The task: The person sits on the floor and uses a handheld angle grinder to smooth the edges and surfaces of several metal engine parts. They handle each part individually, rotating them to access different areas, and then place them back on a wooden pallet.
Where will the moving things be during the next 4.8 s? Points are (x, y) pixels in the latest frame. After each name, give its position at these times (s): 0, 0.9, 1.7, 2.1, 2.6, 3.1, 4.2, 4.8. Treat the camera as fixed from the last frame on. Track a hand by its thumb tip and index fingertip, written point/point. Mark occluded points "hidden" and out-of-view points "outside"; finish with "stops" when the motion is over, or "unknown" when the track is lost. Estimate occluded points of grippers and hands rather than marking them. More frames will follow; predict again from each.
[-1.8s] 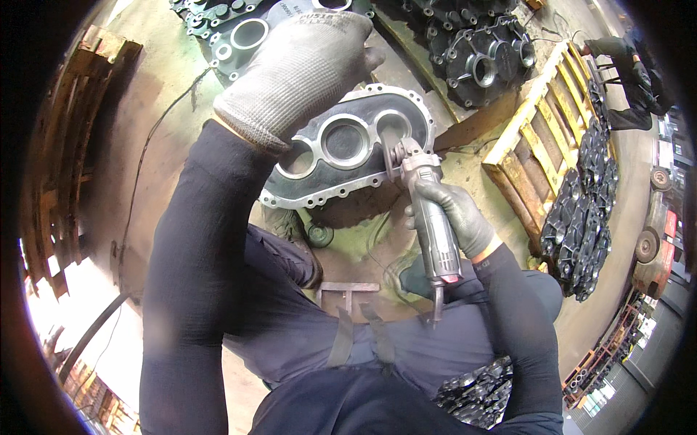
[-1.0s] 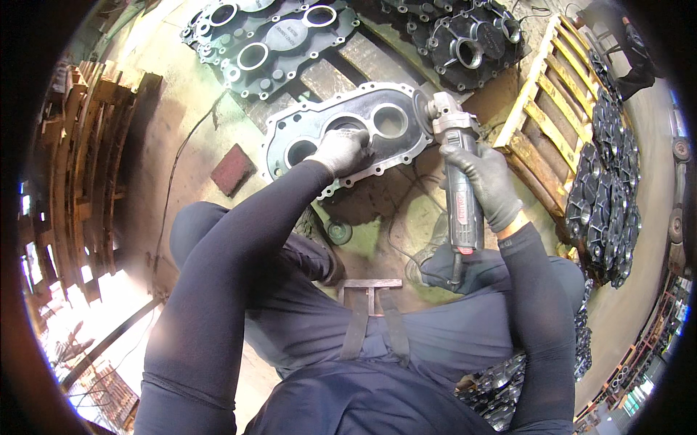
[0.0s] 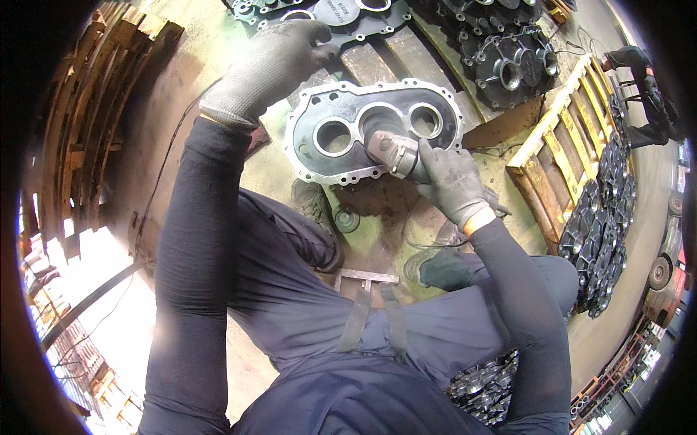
angle grinder: (419, 166) (451, 144) (463, 136) (508, 161) (494, 161) (480, 131) (401, 109) (372, 104)
left hand: (332, 48)/(322, 36) (339, 45)/(330, 33) (347, 43)/(337, 34) (355, 39)/(348, 26) (355, 43)/(346, 28) (343, 42)/(336, 26) (316, 25)/(304, 24) outside
right hand: (423, 187)/(423, 142) (455, 166)/(451, 120) (465, 156)/(472, 116) (495, 174)/(507, 153) (481, 175)/(500, 161) (469, 144)/(490, 135) (397, 129)/(414, 93) (369, 124)/(383, 94)

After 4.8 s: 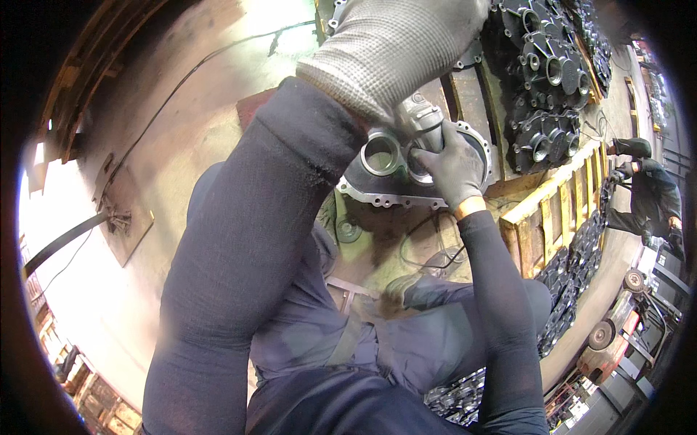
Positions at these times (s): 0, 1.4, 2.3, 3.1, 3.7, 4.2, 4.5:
angle grinder: (428, 136) (393, 220) (439, 238) (476, 238) (493, 217) (490, 227) (430, 234)
left hand: outside (504, 3)/(475, 15) (546, 71)/(516, 69) (535, 84)/(515, 78) (530, 81)/(509, 73) (534, 57)/(502, 51) (529, 51)/(497, 47)
right hand: (418, 155)/(440, 130) (387, 247)/(400, 207) (431, 258)/(447, 227) (465, 251)/(484, 229) (481, 228)/(498, 218) (475, 230)/(486, 214) (423, 254)/(436, 221)

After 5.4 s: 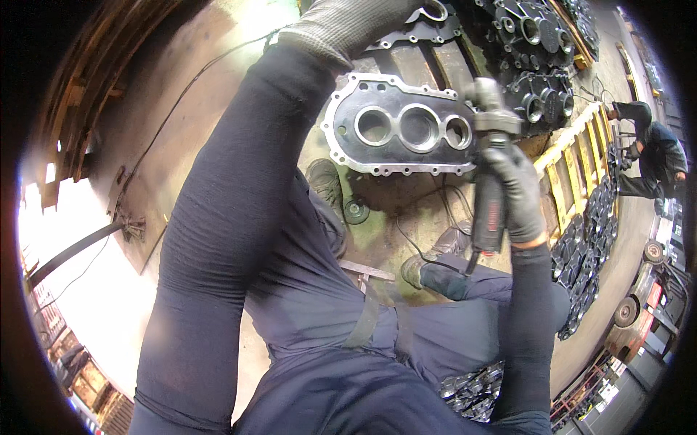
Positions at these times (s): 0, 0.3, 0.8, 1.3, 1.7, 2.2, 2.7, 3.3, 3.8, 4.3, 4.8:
angle grinder: (491, 169) (559, 217) (499, 227) (491, 205) (497, 184) (499, 155) (498, 141) (478, 122) (459, 111) (428, 101) (420, 99)
left hand: outside (471, 32)/(452, 22) (456, 126)/(442, 109) (477, 85)/(462, 67) (466, 76)/(452, 59) (470, 59)/(451, 46) (463, 40)/(441, 28) (456, 33)/(435, 23) (436, 0)/outside outside outside
right hand: (487, 154)/(482, 144) (577, 199)/(555, 188) (498, 212)/(495, 213) (491, 187)/(487, 193) (495, 165)/(492, 172) (492, 135)/(492, 142) (486, 125)/(491, 129) (458, 103)/(467, 109) (433, 97)/(443, 102) (404, 88)/(420, 89) (387, 87)/(407, 80)

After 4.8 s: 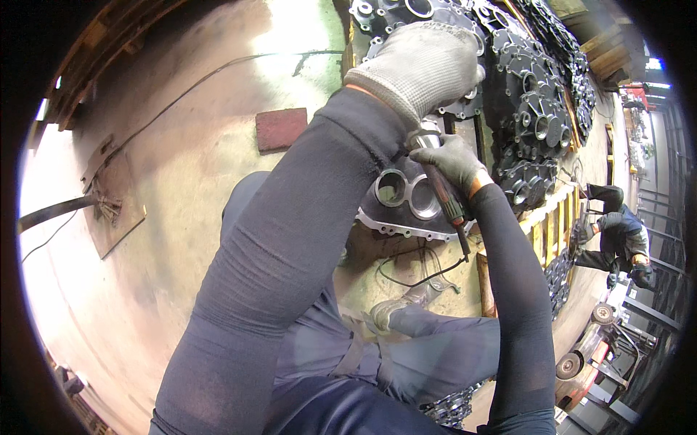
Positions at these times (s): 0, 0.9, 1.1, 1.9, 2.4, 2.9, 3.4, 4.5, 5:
angle grinder: (435, 172) (406, 184) (391, 183) (385, 235) (405, 263) (429, 271) (444, 270) (484, 243) (473, 270)
left hand: (479, 68)/(448, 56) (465, 59)/(445, 41) (461, 59)/(444, 38) (458, 66)/(444, 51) (476, 91)/(451, 79) (512, 138)/(488, 115) (513, 157)/(498, 137) (509, 162)/(501, 140) (519, 169)/(510, 148)
right hand: (412, 155)/(425, 149) (368, 176)/(390, 156) (365, 190)/(384, 168) (382, 242)/(383, 216) (403, 268)/(402, 239) (428, 271)/(429, 249) (444, 273)/(445, 251) (481, 235)/(480, 235) (474, 256)/(470, 255)

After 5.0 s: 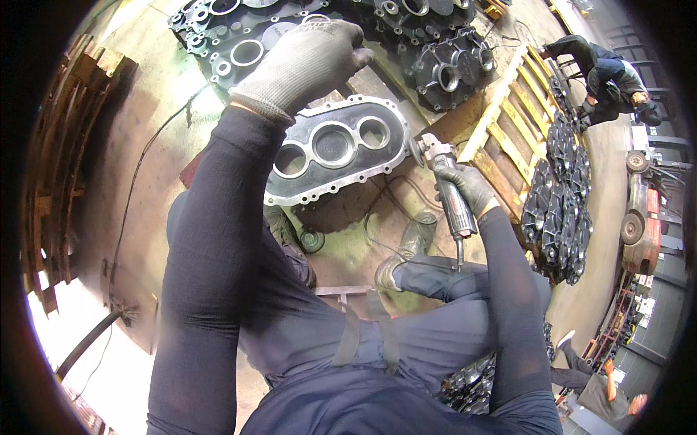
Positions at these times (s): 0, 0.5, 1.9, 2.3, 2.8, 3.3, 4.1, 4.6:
angle grinder: (448, 185) (431, 208) (370, 234) (492, 187) (525, 173) (529, 179) (520, 171) (514, 169)
black metal gearbox cover with three bores: (329, 149) (329, 149) (329, 149) (327, 147) (317, 148) (313, 122) (309, 86) (315, 92)
left hand: (367, 52)/(348, 41) (377, 58)/(358, 48) (315, 68)/(301, 56) (350, 149)/(342, 141) (353, 168)/(355, 141) (338, 141)/(362, 112) (340, 79)/(345, 60) (316, 89)/(310, 83)
right hand: (436, 170)/(437, 172) (426, 188)/(423, 193) (376, 213)/(372, 213) (526, 148)/(499, 145) (559, 137)/(531, 131) (564, 147)/(533, 139) (547, 137)/(518, 132) (538, 131)/(511, 130)

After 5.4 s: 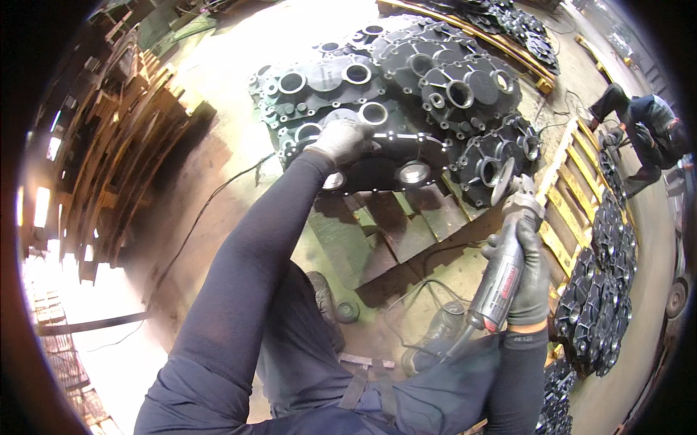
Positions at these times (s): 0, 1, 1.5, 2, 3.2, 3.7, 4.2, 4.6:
angle grinder: (505, 261) (503, 260) (502, 267) (505, 271) (490, 261) (478, 246) (504, 309) (466, 302)
black metal gearbox cover with three bores: (370, 159) (373, 181) (380, 193) (377, 184) (348, 147) (357, 174) (324, 115) (290, 36)
left hand: (377, 148)/(368, 138) (368, 187)/(372, 180) (373, 201)/(380, 193) (367, 193)/(372, 190) (342, 156)/(344, 152) (346, 183)/(354, 171) (305, 119)/(322, 112) (279, 42)/(290, 43)
right hand: (526, 224)/(507, 227) (523, 226)/(504, 231) (522, 234)/(503, 235) (524, 234)/(502, 240) (502, 225)/(489, 234) (490, 215)/(472, 229) (516, 272)/(498, 278) (489, 259)/(468, 273)

